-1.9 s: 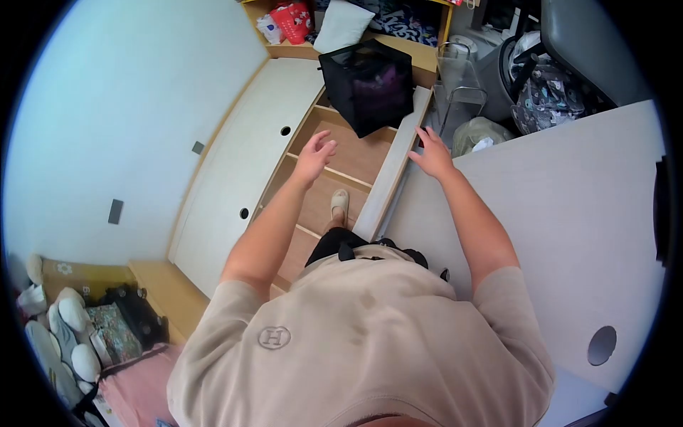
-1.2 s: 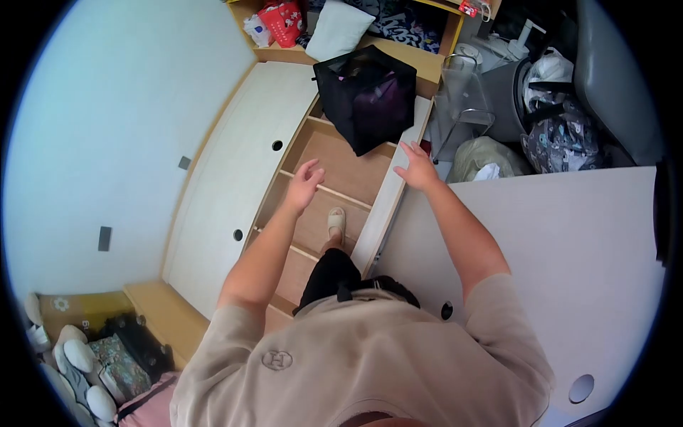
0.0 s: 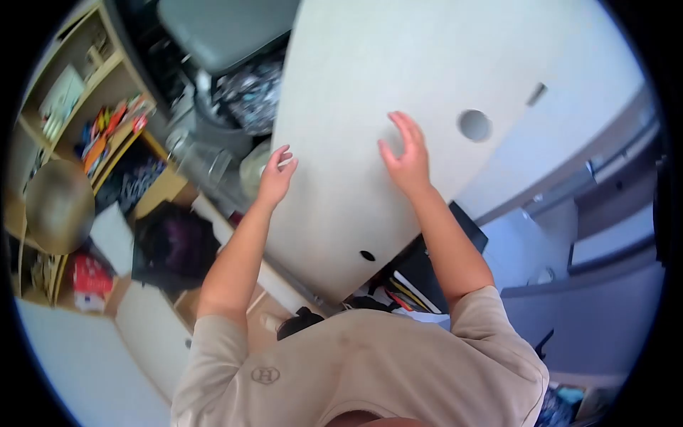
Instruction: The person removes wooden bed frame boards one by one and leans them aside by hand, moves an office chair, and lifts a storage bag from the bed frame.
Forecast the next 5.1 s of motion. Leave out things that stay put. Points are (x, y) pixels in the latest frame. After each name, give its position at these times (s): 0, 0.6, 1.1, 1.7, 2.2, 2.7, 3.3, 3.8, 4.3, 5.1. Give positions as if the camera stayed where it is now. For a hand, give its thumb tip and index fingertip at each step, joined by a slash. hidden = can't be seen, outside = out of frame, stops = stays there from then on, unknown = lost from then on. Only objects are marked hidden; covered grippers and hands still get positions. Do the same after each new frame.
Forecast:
light wooden board with two holes: (395, 117) (428, 75) (442, 71) (437, 74) (421, 50) (447, 61) (438, 60) (436, 67) (428, 84) (385, 54)
gray leather office chair: (229, 27) (229, 27) (229, 27) (229, 27) (229, 27) (229, 27) (229, 27) (229, 27) (229, 27) (263, 10)
left hand: (296, 161)/(288, 148) (356, 133)/(339, 119) (359, 108)/(338, 94) (329, 72)/(309, 63) (295, 29)/(294, 40) (317, 25)/(319, 45) (314, 13)/(318, 34) (323, 20)/(323, 41) (319, 34)/(307, 42) (218, 43)/(192, 56)
right hand: (382, 145)/(395, 115) (491, 109)/(486, 119) (494, 110)/(489, 120) (494, 110)/(487, 119) (501, 115)/(496, 120) (527, 146)/(520, 154) (539, 135)/(532, 145) (533, 135)/(526, 144) (453, 85)/(463, 59) (282, 52)/(290, 64)

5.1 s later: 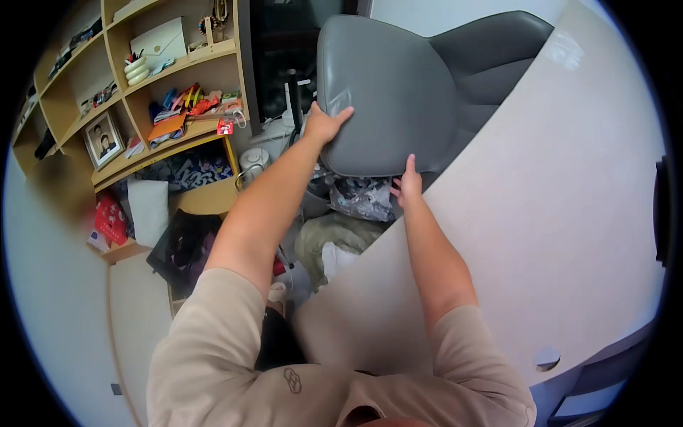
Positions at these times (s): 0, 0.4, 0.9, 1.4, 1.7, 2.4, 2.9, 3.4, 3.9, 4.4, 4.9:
gray leather office chair: (411, 96) (400, 97) (404, 98) (391, 95) (391, 92) (397, 84) (399, 84) (380, 53) (372, 52) (365, 61) (365, 61)
left hand: (349, 111)/(312, 104) (336, 111)/(318, 114) (338, 96)/(319, 103) (332, 86)/(307, 85) (329, 80)/(317, 59) (337, 139)/(362, 104) (338, 140)/(361, 104) (327, 124)/(325, 87) (311, 111)/(307, 91) (375, 212)/(375, 192) (473, 301)/(482, 274)
right hand: (409, 154)/(408, 167) (401, 150)/(403, 159) (415, 144)/(414, 155) (411, 126)/(416, 147) (409, 117)/(412, 137) (430, 128)/(442, 138) (461, 118)/(472, 137) (430, 55)/(462, 62) (416, 53)/(450, 48) (400, 150)/(425, 133) (515, 290)/(526, 273)

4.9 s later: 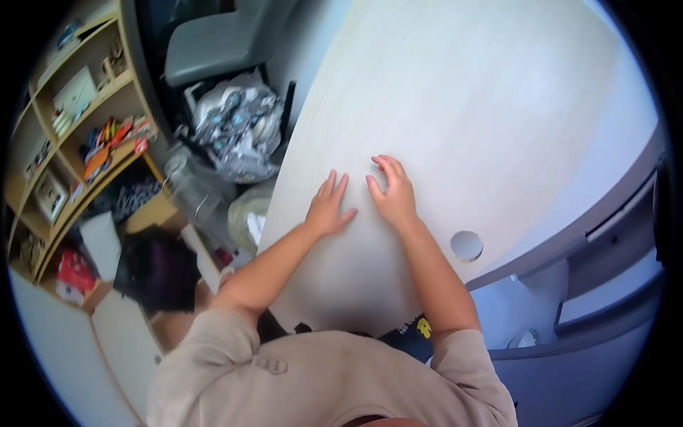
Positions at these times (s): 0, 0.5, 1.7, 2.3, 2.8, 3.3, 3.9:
left hand: (349, 207)/(345, 178) (249, 293)/(231, 277) outside outside outside outside outside
right hand: (368, 177)/(374, 158) (293, 230)/(292, 224) (284, 252)/(283, 247) (219, 426)/(195, 420) (207, 399)/(189, 389) (185, 396)/(168, 386) (179, 382)/(169, 372)

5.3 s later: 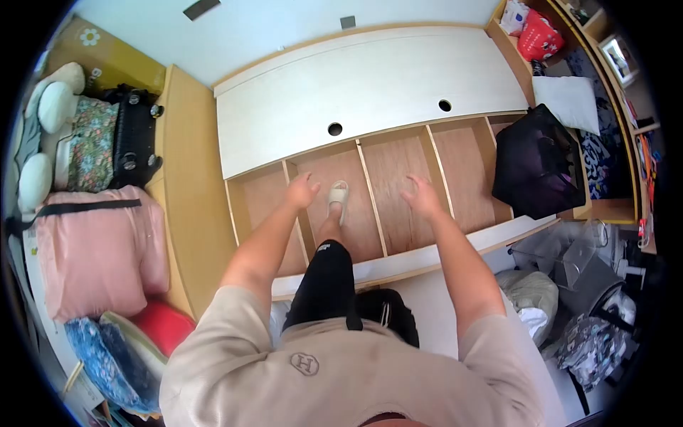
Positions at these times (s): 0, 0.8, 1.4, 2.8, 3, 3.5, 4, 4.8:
light wooden board with two holes: (368, 80) (368, 80) (358, 118) (367, 115) (366, 115) (366, 126) (366, 124) (378, 121)
left hand: (319, 185)/(309, 172) (344, 140)/(334, 136) (348, 141)/(336, 138) (341, 159)/(333, 155) (339, 162)/(330, 158) (335, 167)/(328, 163) (327, 167)/(319, 164) (319, 158)/(312, 154)
right hand: (403, 192)/(410, 174) (356, 168)/(362, 156) (365, 173)/(370, 163) (421, 131)/(420, 111) (437, 129)/(438, 114) (454, 118)/(463, 121) (461, 121)/(470, 128) (481, 117)/(487, 126)

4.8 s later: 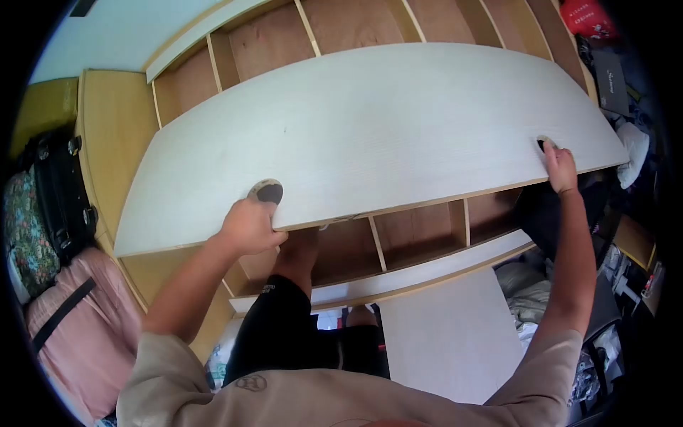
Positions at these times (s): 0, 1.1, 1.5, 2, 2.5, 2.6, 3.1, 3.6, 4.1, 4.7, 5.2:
light wooden board with two holes: (374, 128) (448, 144) (420, 157) hidden hidden hidden hidden outside hidden outside outside
left hand: (277, 233)/(265, 224) (224, 230)/(217, 217) (154, 209)/(147, 201) unknown
right hand: (546, 147)/(546, 156) (574, 160)/(571, 179) (615, 161)/(609, 192) unknown

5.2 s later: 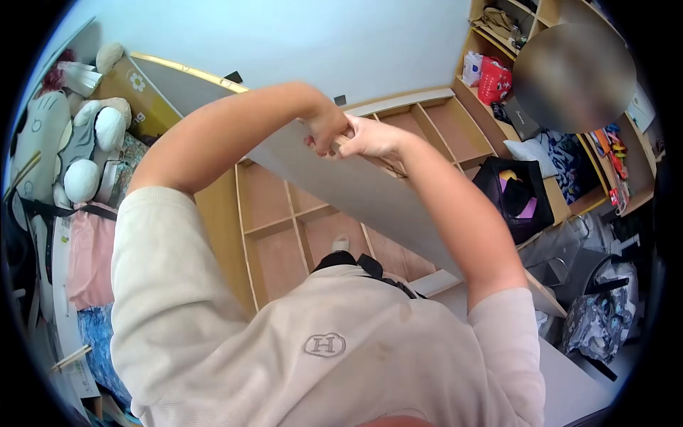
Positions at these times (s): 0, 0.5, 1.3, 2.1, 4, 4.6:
light wooden board with two holes: (363, 192) (323, 188) (367, 126) (520, 140) hidden outside
left hand: (322, 154)/(332, 148) (299, 146)/(308, 129) (287, 153)/(306, 149) (307, 96)/(333, 89) unknown
right hand: (340, 153)/(326, 128) (316, 156)/(311, 137) (439, 96)/(424, 92) unknown

